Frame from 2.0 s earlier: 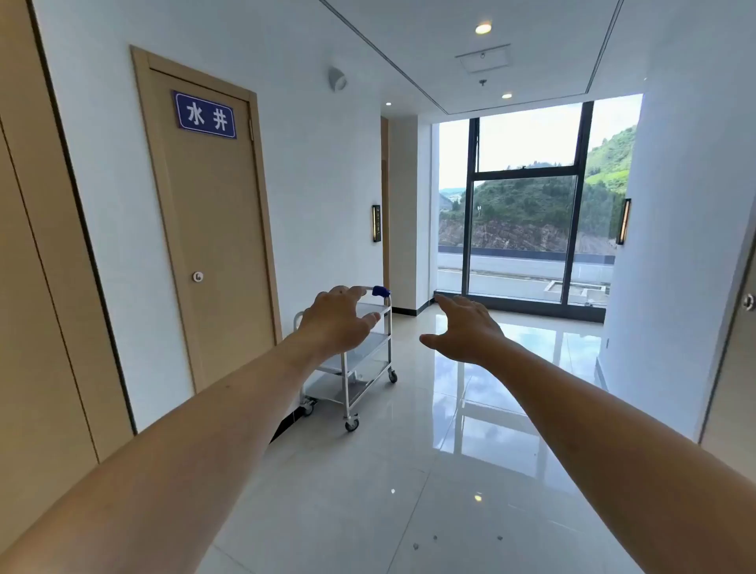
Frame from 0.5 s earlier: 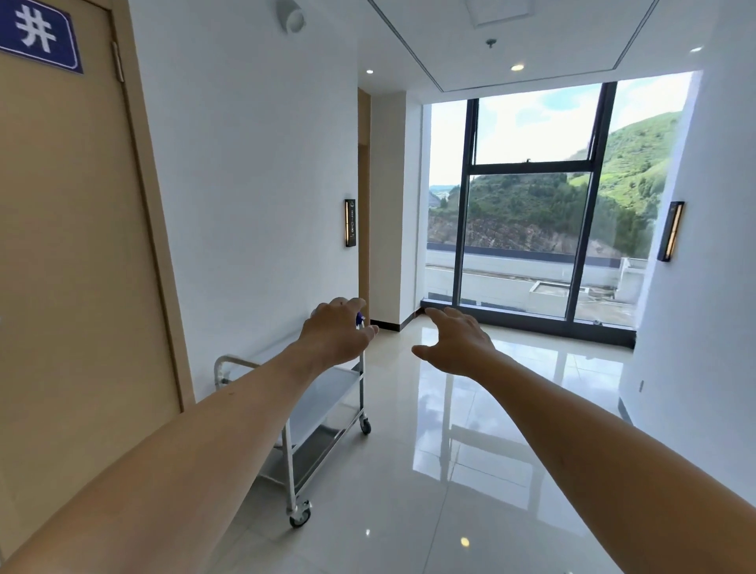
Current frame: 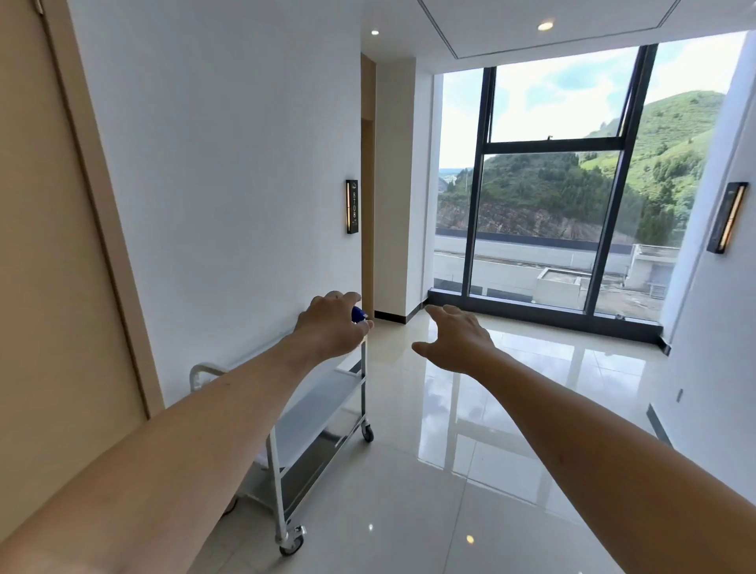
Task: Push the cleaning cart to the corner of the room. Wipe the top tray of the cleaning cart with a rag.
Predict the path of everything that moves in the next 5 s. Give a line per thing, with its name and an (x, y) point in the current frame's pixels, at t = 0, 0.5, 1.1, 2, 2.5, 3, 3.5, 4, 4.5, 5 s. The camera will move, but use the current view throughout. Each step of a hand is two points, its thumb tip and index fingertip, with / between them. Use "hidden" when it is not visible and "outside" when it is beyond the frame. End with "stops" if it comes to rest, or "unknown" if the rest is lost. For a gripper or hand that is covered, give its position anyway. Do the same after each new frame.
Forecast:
blue rag: (358, 315) (358, 315) (358, 315) (358, 315) (358, 315) (346, 312) (346, 306) (335, 316) (337, 339) (338, 344)
left hand: (370, 320)/(357, 300) (397, 265)/(385, 252) (378, 255)/(370, 247) (350, 261)/(343, 257) (343, 284)/(337, 284) (336, 307)/(329, 307) (325, 308)/(317, 309) (314, 316)/(306, 318) (317, 327)/(309, 331) (315, 334)/(310, 337)
right hand: (413, 342)/(428, 306) (430, 276)/(436, 259) (398, 269)/(404, 255) (363, 269)/(367, 261) (351, 295)/(351, 293) (350, 318)/(344, 305) (348, 309)/(342, 300) (345, 318)/(333, 310) (335, 341)/(330, 339) (334, 347)/(331, 343)

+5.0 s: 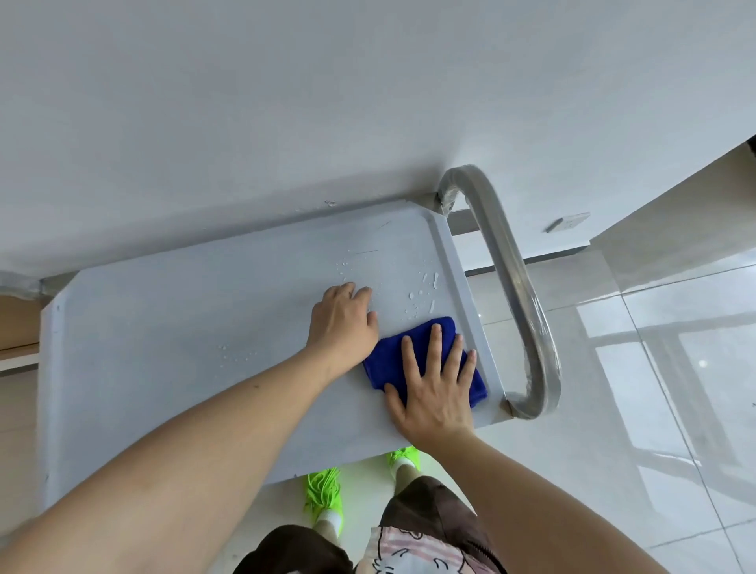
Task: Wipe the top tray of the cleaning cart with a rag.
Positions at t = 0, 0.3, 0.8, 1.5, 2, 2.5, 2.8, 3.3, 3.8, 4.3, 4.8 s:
blue rag: (425, 360) (423, 338) (408, 253) (415, 268) (429, 377) (388, 422) (374, 411) (353, 325) (342, 247) (357, 332) (336, 435)
left hand: (369, 310)/(362, 294) (350, 304)/(343, 283) (353, 312)/(341, 281) (341, 319)/(343, 281) (363, 336)/(344, 279) (353, 330)/(342, 280) (300, 329)/(283, 286) (301, 331)/(280, 287) (297, 331)/(278, 286) (294, 341)/(279, 288) (295, 339)/(280, 287)
right hand: (390, 384)/(413, 342) (385, 354)/(407, 312) (373, 261)/(398, 226) (380, 275)/(406, 242) (394, 375)/(423, 343) (353, 431)/(383, 398) (332, 423)/(349, 378) (310, 324)/(331, 287) (299, 244)/(324, 215) (316, 332)/(337, 295) (289, 443)/(317, 401)

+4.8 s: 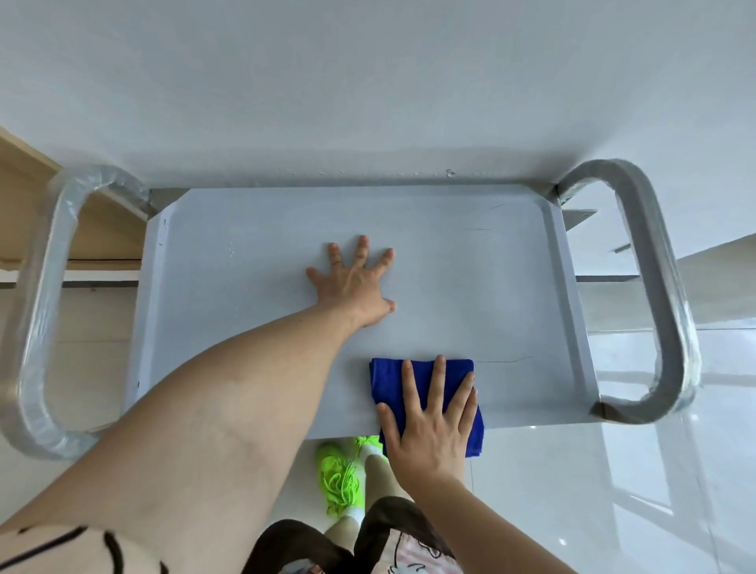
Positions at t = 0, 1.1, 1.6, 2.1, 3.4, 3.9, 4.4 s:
blue rag: (425, 405) (371, 272) (369, 224) (347, 332) (247, 284) (199, 224) (199, 281)
left hand: (396, 303)/(390, 247) (310, 290)/(291, 243) (307, 292)/(291, 244) (282, 297)/(292, 245) (204, 352)/(182, 315) (202, 354)/(181, 315) (187, 410)/(172, 412)
right hand: (384, 403)/(409, 368) (328, 261)/(358, 231) (327, 212)/(361, 187) (306, 319)/(339, 288) (196, 287)/(222, 247) (144, 236)/(170, 199) (144, 297)/(160, 254)

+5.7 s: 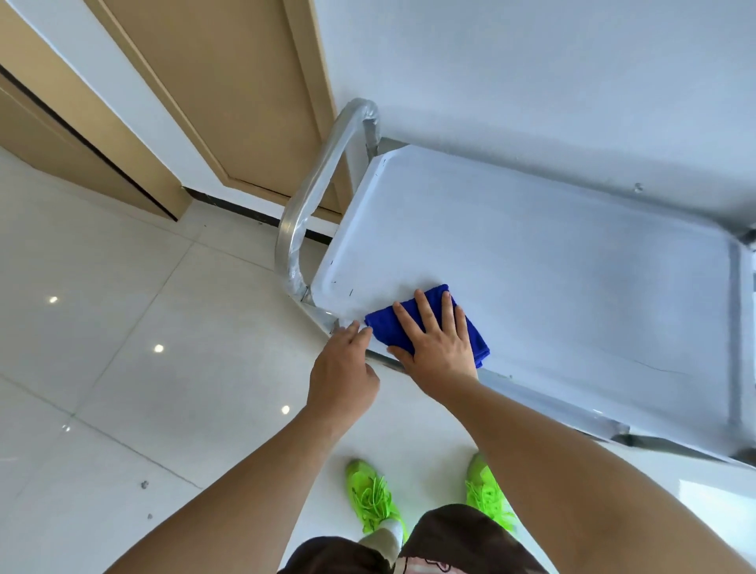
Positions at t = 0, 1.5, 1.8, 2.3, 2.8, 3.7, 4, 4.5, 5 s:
blue rag: (428, 328) (698, 351) (657, 324) (503, 277) (384, 246) (481, 228) (573, 255) (699, 295) (697, 253)
left hand: (357, 359)/(366, 321) (609, 363)/(593, 328) (576, 328)/(557, 297) (442, 291)/(427, 264) (342, 274)/(341, 244) (442, 266)/(444, 237) (526, 278)/(532, 250) (646, 297)/(652, 273) (606, 264)/(602, 239)
right hand: (390, 343)/(400, 303) (666, 320)/(691, 302) (623, 294)/(651, 279) (469, 256)/(498, 238) (347, 231)/(376, 213) (454, 213)/(471, 194) (545, 235)/(565, 217) (671, 269)/(696, 254) (673, 221)/(706, 222)

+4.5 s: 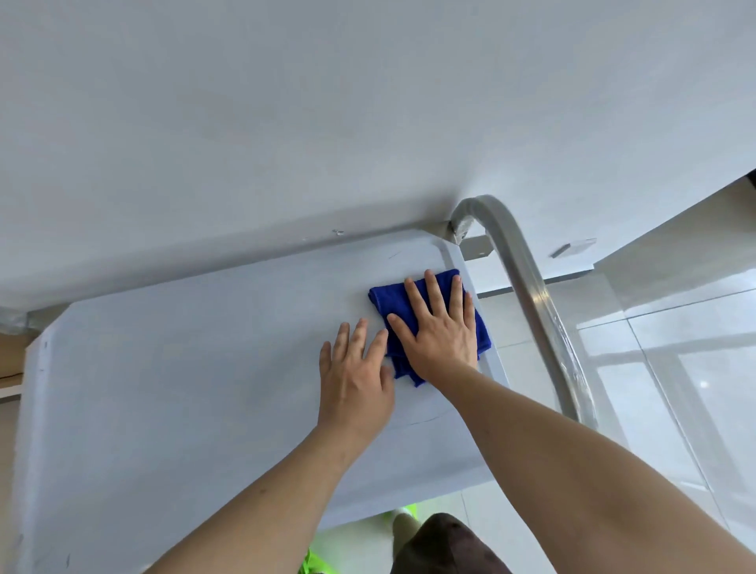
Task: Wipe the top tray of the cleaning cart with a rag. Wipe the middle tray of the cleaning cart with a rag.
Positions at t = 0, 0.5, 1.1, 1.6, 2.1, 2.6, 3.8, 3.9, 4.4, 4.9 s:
blue rag: (430, 322) (416, 273) (241, 313) (101, 368) (76, 511) (166, 569) (219, 510) (225, 512) (199, 448) (178, 371)
left hand: (382, 362)/(380, 328) (334, 346)/(324, 313) (166, 429)/(150, 399) (58, 526)/(39, 498) outside outside (153, 545)/(141, 525) (157, 527)/(142, 507) (160, 499)/(145, 482) (185, 474)/(168, 454)
right hand: (394, 314)/(414, 278) (379, 256)/(411, 235) (190, 314)/(228, 275) (33, 388)/(78, 333) (10, 547)/(41, 470) outside (199, 535)/(197, 495) (190, 539)/(195, 490) (165, 473)/(175, 423) (144, 392)/(167, 350)

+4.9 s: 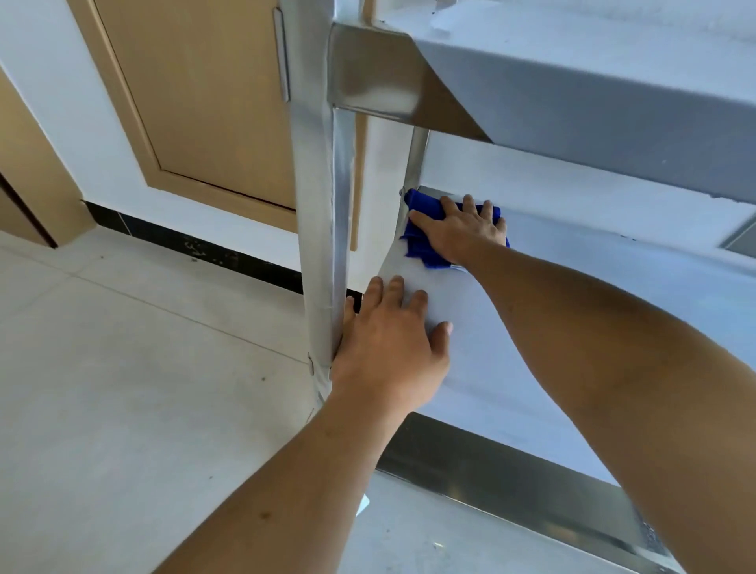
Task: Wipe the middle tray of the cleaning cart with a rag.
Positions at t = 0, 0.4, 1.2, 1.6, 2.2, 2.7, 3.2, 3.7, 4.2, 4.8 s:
blue rag: (449, 226) (454, 217) (525, 367) (532, 414) (650, 440) (644, 334) (626, 260) (675, 353) outside outside
left hand: (445, 319)/(420, 284) (444, 318)/(419, 287) (438, 322)/(416, 303) (439, 323)/(417, 307) (620, 364)/(590, 360) (594, 354)/(565, 341) (592, 355)/(564, 333) (601, 358)/(568, 354) (705, 375)/(660, 368) outside/(728, 391)
right hand: (413, 213)/(444, 204) (424, 202)/(448, 197) (474, 336)/(510, 305) (480, 382)/(523, 362) (610, 395)/(630, 361) (605, 309)/(639, 293) (598, 246)/(622, 244) (640, 329)/(660, 315) (747, 445)/outside outside

